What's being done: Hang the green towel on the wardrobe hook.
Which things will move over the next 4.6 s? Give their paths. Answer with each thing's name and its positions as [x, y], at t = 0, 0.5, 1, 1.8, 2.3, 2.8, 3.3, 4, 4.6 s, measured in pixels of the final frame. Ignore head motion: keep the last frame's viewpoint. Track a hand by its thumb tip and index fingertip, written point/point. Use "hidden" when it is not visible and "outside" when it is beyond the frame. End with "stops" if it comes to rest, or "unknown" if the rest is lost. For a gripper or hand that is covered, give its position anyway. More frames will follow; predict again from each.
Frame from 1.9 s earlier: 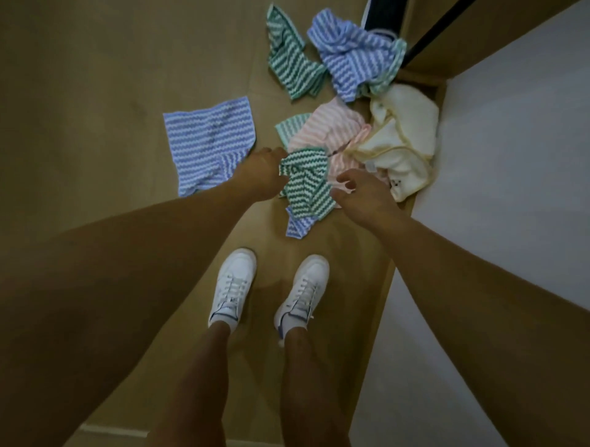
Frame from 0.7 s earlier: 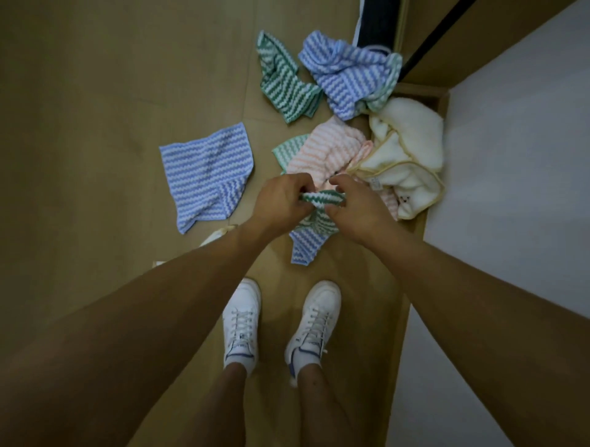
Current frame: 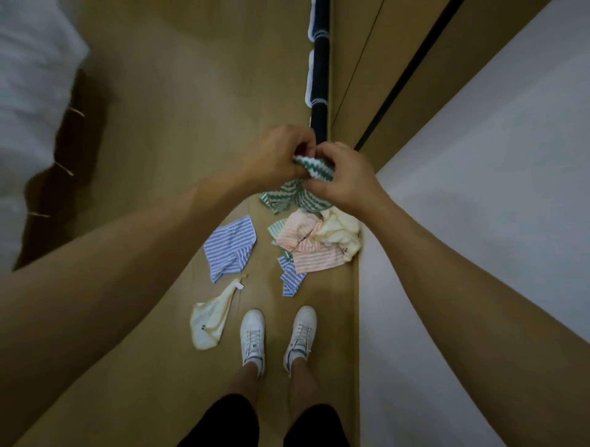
green and white zigzag towel: [309, 189] [291, 110] hidden hidden hidden hidden hidden hidden hidden
left hand: [304, 175]/[307, 161] [311, 1]/outside unknown
right hand: [306, 181]/[310, 164] outside unknown

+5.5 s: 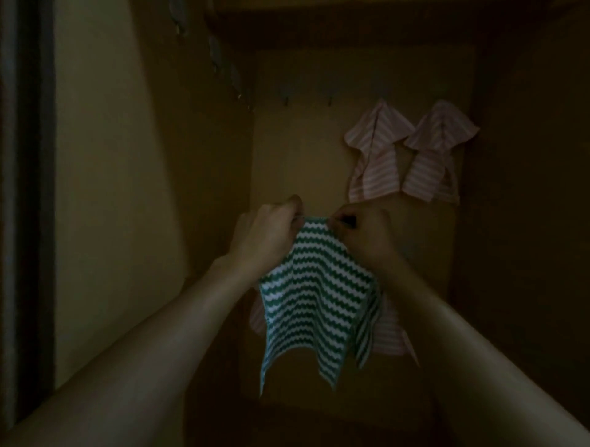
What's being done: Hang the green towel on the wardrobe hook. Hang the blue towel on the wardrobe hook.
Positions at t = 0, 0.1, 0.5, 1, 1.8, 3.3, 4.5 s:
green and white zigzag towel: [313, 290] [315, 269] [324, 204] [330, 152] [329, 149] [282, 155] hidden
left hand: [303, 216]/[295, 219] [309, 204]/[300, 206] [311, 146]/[303, 160] [312, 95]/[315, 103] [312, 117]/[308, 127] [291, 364]/[293, 327] unknown
right hand: [331, 219]/[327, 226] [333, 204]/[329, 210] [334, 144]/[334, 149] [342, 96]/[344, 106] [346, 108]/[347, 114] [321, 383]/[339, 342] unknown

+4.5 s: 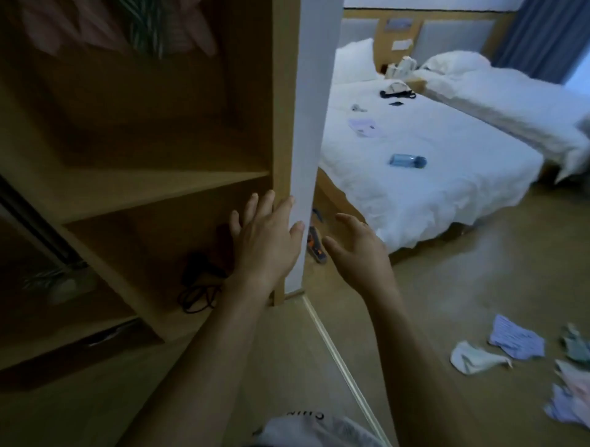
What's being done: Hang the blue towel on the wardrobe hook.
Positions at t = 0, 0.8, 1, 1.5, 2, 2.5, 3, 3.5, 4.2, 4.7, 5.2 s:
blue and white zigzag towel: [516, 338] [516, 338] [516, 338] [516, 338] [516, 338] [516, 338] [516, 338] [516, 338] [516, 338] [516, 342] [543, 339]
left hand: [300, 216]/[291, 189] [494, 374]/[494, 331] [576, 401]/[572, 358] outside outside outside outside outside [529, 353]/[524, 346] [511, 354]/[507, 355] [549, 325]/[548, 324]
right hand: [324, 233]/[339, 209] [527, 408]/[557, 388] outside outside outside outside outside outside [550, 362]/[542, 356] [524, 365]/[520, 362] [562, 333]/[561, 335]

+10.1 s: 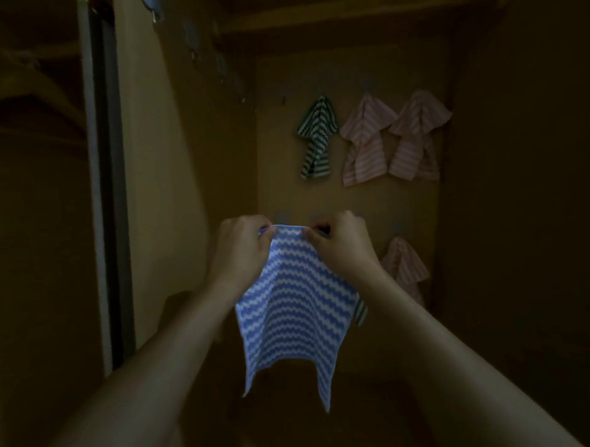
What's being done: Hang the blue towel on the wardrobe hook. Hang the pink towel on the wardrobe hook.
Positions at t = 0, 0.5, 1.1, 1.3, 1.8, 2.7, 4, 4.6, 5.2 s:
blue and white zigzag towel: [293, 304] [290, 207] [285, 152] [281, 147] [284, 145] [281, 148] [281, 148] hidden hidden
left hand: [274, 223]/[272, 233] [277, 155]/[270, 168] [269, 108]/[267, 117] [268, 101]/[266, 106] [267, 90]/[272, 101] [261, 151]/[259, 150] [297, 409]/[292, 358] unknown
right hand: [304, 224]/[326, 246] [299, 150]/[301, 162] [290, 101]/[295, 111] [290, 97]/[295, 103] [291, 90]/[300, 89] [299, 133]/[303, 133] [332, 442]/[356, 382] unknown

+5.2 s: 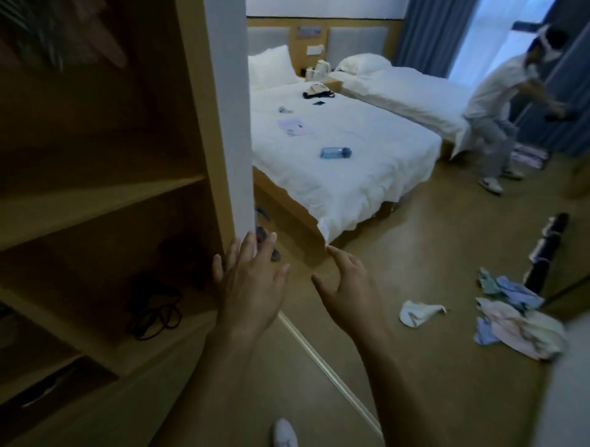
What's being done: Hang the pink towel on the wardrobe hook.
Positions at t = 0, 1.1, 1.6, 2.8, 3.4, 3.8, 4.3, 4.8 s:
pink and white striped towel: [500, 314] [500, 314] [500, 314] [500, 314] [500, 314] [500, 314] [500, 314] [514, 311]
left hand: [287, 259]/[272, 226] outside outside outside [543, 290]/[534, 283] [506, 313]/[501, 306] [499, 326]/[501, 321] [512, 314]/[515, 312]
right hand: [313, 271]/[329, 241] outside outside outside [570, 297]/[570, 295] [530, 317]/[532, 316] [514, 324]/[514, 322] [522, 313]/[524, 308]

